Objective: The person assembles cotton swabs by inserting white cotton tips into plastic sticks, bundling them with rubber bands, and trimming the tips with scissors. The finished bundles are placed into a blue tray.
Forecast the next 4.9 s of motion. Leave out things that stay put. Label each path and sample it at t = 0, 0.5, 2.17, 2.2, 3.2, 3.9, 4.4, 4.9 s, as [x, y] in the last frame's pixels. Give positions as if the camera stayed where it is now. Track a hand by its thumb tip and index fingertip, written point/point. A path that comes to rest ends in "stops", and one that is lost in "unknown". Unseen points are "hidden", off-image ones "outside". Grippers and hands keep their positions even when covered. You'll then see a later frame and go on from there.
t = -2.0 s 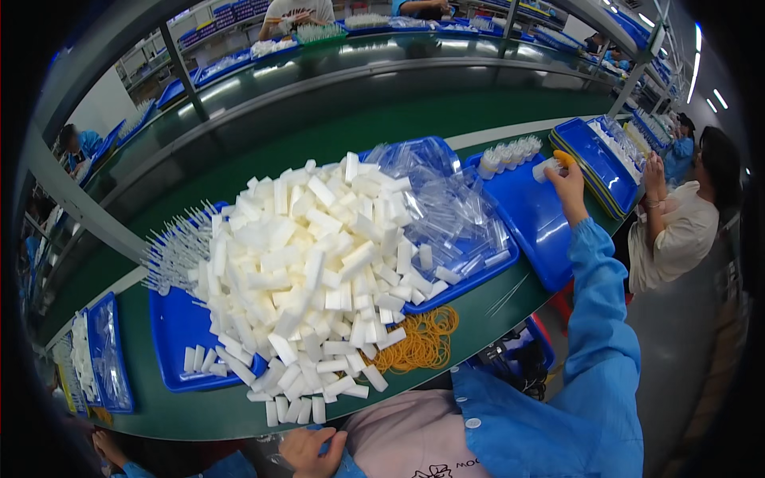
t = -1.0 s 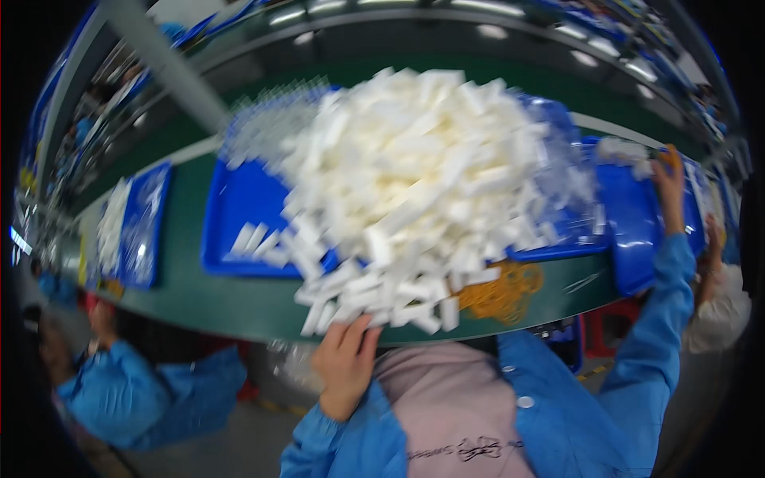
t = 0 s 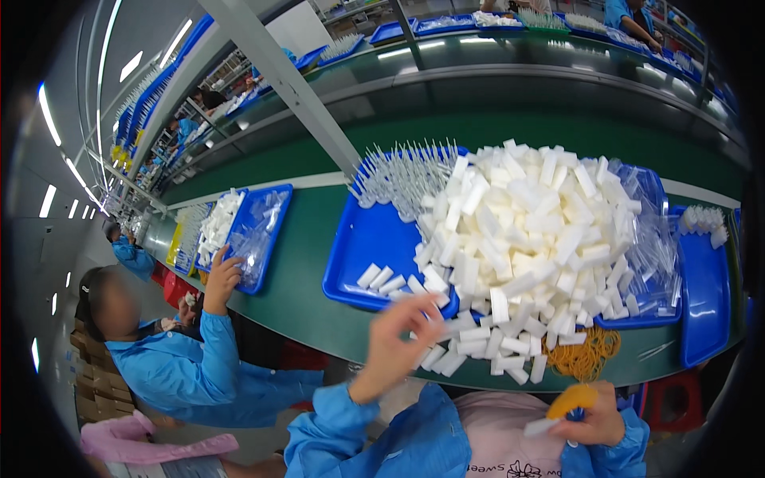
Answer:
pronged plastic swab holder: hidden hidden [534, 378] [535, 377] [570, 386] [560, 381] [562, 386] [564, 391]
white cotton tip: [539, 427] [554, 436] hidden hidden hidden hidden hidden hidden
white cotton tip: hidden hidden [639, 301] [636, 302] [605, 356] [569, 384] hidden hidden
white cotton tip: hidden hidden hidden hidden hidden [616, 313] [626, 339] [596, 370]
left hand: [442, 329]/[443, 307] [402, 214]/[400, 199] [521, 398]/[520, 380] [522, 396]/[521, 377] [545, 405]/[563, 399] [541, 400]/[546, 382] [540, 406]/[551, 391] [537, 413]/[555, 407]
right hand: [548, 432]/[552, 416] [566, 442]/[563, 426] [628, 321]/[637, 300] [629, 317]/[637, 298] [617, 346]/[613, 331] [614, 324]/[621, 307] [631, 337]/[624, 332] [600, 368]/[594, 361]

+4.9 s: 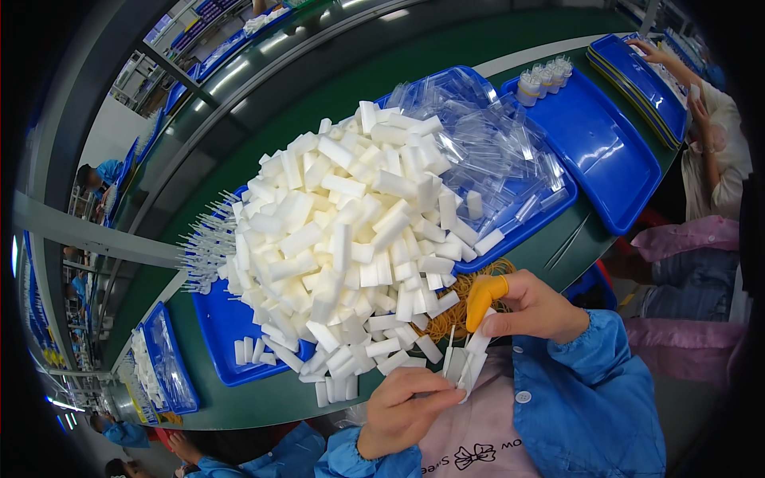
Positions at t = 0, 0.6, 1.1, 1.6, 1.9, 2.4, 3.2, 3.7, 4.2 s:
pronged plastic swab holder: [461, 368] [451, 359] [451, 365] [464, 372] [465, 370] [459, 371] [449, 369] [441, 362] [460, 367]
white cotton tip: [480, 335] [460, 356] hidden hidden hidden hidden hidden hidden hidden
white cotton tip: [475, 204] [480, 209] [484, 212] [487, 308] [481, 332] [471, 374] hidden hidden hidden
white cotton tip: hidden hidden hidden hidden hidden hidden hidden [448, 246] [479, 316]
left hand: [448, 400]/[455, 394] [442, 388]/[436, 374] [437, 389]/[435, 376] [447, 401]/[455, 392] [445, 399]/[456, 396] [447, 401]/[451, 393] [434, 387]/[425, 372] [424, 388]/[420, 377] [443, 397]/[452, 390]
right hand: [483, 333]/[473, 325] [483, 228]/[476, 207] [498, 214]/[493, 195] [500, 297]/[484, 271] [493, 313]/[479, 294] [482, 361]/[475, 344] [470, 366]/[467, 355] [464, 246]/[465, 230] [482, 303]/[470, 306]

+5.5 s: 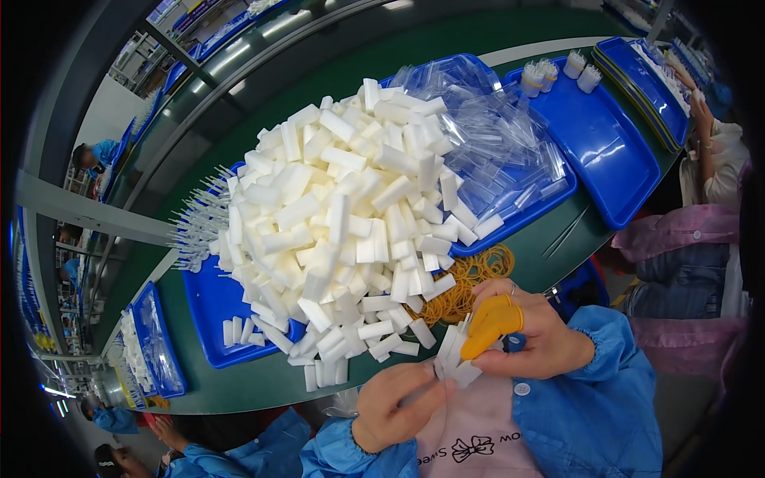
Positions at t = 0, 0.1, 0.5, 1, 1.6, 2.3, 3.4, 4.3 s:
pronged plastic swab holder: [458, 358] [457, 356] [423, 350] [426, 350] [447, 350] [451, 350] [444, 332] [454, 338]
clear plastic sleeve: hidden hidden hidden hidden [500, 314] [490, 330] [489, 319] [461, 339]
left hand: [444, 392]/[448, 375] [450, 385]/[436, 346] [421, 375]/[396, 325] [395, 362]/[408, 320] [440, 383]/[419, 332] [450, 384]/[432, 342] [429, 360]/[412, 318] [443, 370]/[424, 331]
right hand: [476, 363]/[473, 347] [472, 362]/[469, 345] [541, 204]/[522, 191] [537, 223]/[520, 204] [512, 325]/[522, 269] [496, 351]/[508, 297] [505, 325]/[509, 290] [486, 352]/[488, 318]

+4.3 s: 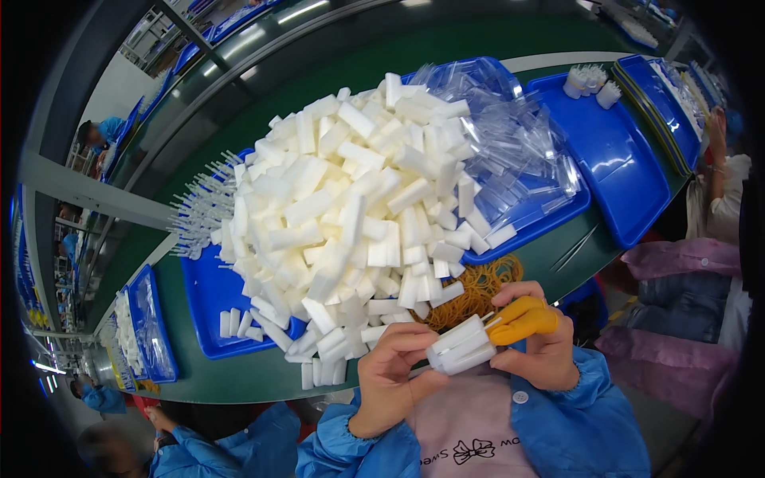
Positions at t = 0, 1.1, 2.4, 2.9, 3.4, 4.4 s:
clear plastic sleeve: hidden [523, 307] [512, 324] [500, 343] [479, 367] hidden
left hand: [447, 378]/[431, 338] [453, 380]/[425, 325] [454, 371]/[437, 335] [447, 376]/[429, 330] [457, 391]/[438, 354] [440, 381]/[410, 343]
right hand: [492, 363]/[497, 330] [556, 304]/[546, 269] [534, 328]/[531, 291] [519, 345]/[523, 320] [501, 368]/[507, 346] [570, 242]/[563, 208]

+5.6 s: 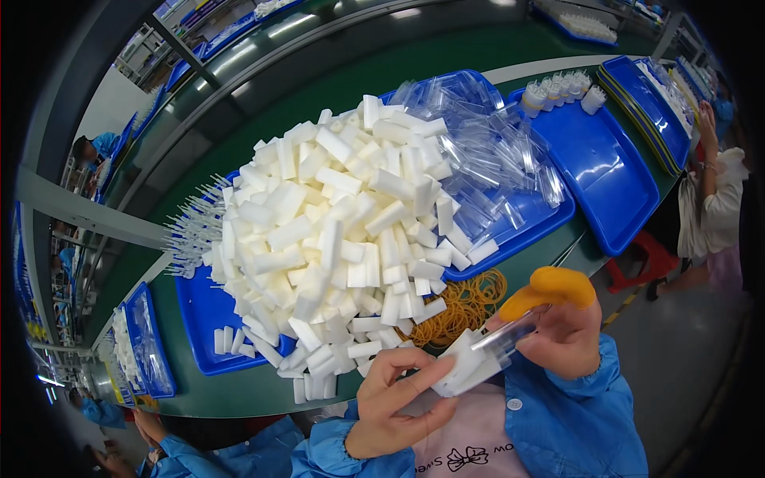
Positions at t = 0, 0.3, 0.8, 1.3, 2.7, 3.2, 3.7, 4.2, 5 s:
pronged plastic swab holder: [466, 364] [465, 363] [455, 354] [462, 366] [444, 346] [454, 355] [458, 353] [464, 353] [453, 350]
clear plastic sleeve: [508, 335] [507, 342] [500, 339] [486, 369] hidden hidden hidden hidden hidden
clear plastic sleeve: hidden hidden hidden hidden [546, 267] [517, 314] [504, 327] [494, 338] [485, 350]
left hand: [452, 404]/[446, 362] [449, 390]/[445, 355] [445, 386]/[434, 352] [449, 399]/[432, 361] [430, 378]/[410, 343] [446, 392]/[418, 361] [454, 390]/[432, 350] [456, 390]/[453, 353] [438, 384]/[422, 337]
right hand: [522, 346]/[530, 274] [529, 354]/[529, 297] [521, 343]/[521, 314] [501, 380]/[506, 354] [570, 269]/[554, 254] [531, 309]/[529, 264] [514, 336]/[518, 294] [500, 350]/[504, 311] [496, 360]/[506, 331]

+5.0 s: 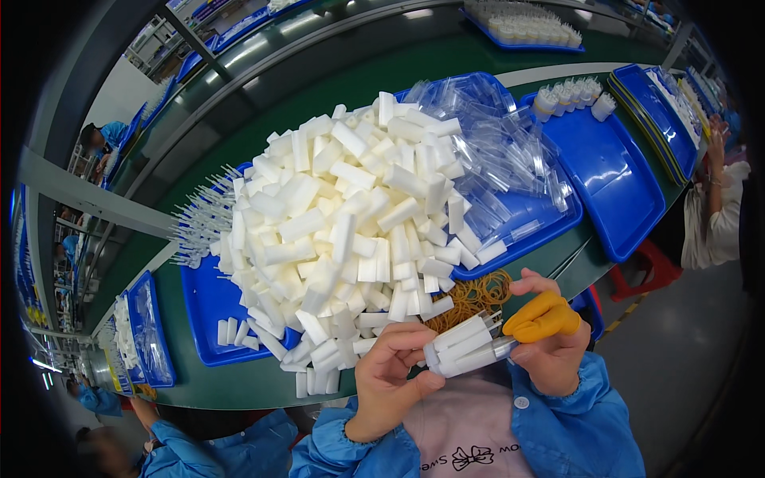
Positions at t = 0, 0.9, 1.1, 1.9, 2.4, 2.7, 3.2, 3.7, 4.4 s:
pronged plastic swab holder: [460, 348] [450, 342] [452, 342] [457, 347] [461, 347] [471, 346] [477, 351] [474, 372] [466, 384]
clear plastic sleeve: hidden hidden hidden [524, 312] [511, 312] [510, 317] [507, 333] [484, 337] hidden
left hand: [444, 381]/[430, 334] [432, 375]/[416, 335] [433, 376]/[418, 337] [452, 387]/[420, 356] [451, 382]/[428, 349] [461, 382]/[453, 342] [460, 395]/[462, 352] [462, 364]/[489, 343] [444, 369]/[474, 348]
right hand: [502, 359]/[513, 331] [528, 242]/[525, 222] [531, 252]/[523, 228] [541, 305]/[543, 267] [520, 311]/[523, 277] [520, 320]/[525, 281] [513, 349]/[517, 306] [491, 380]/[486, 305] [460, 400]/[445, 359]

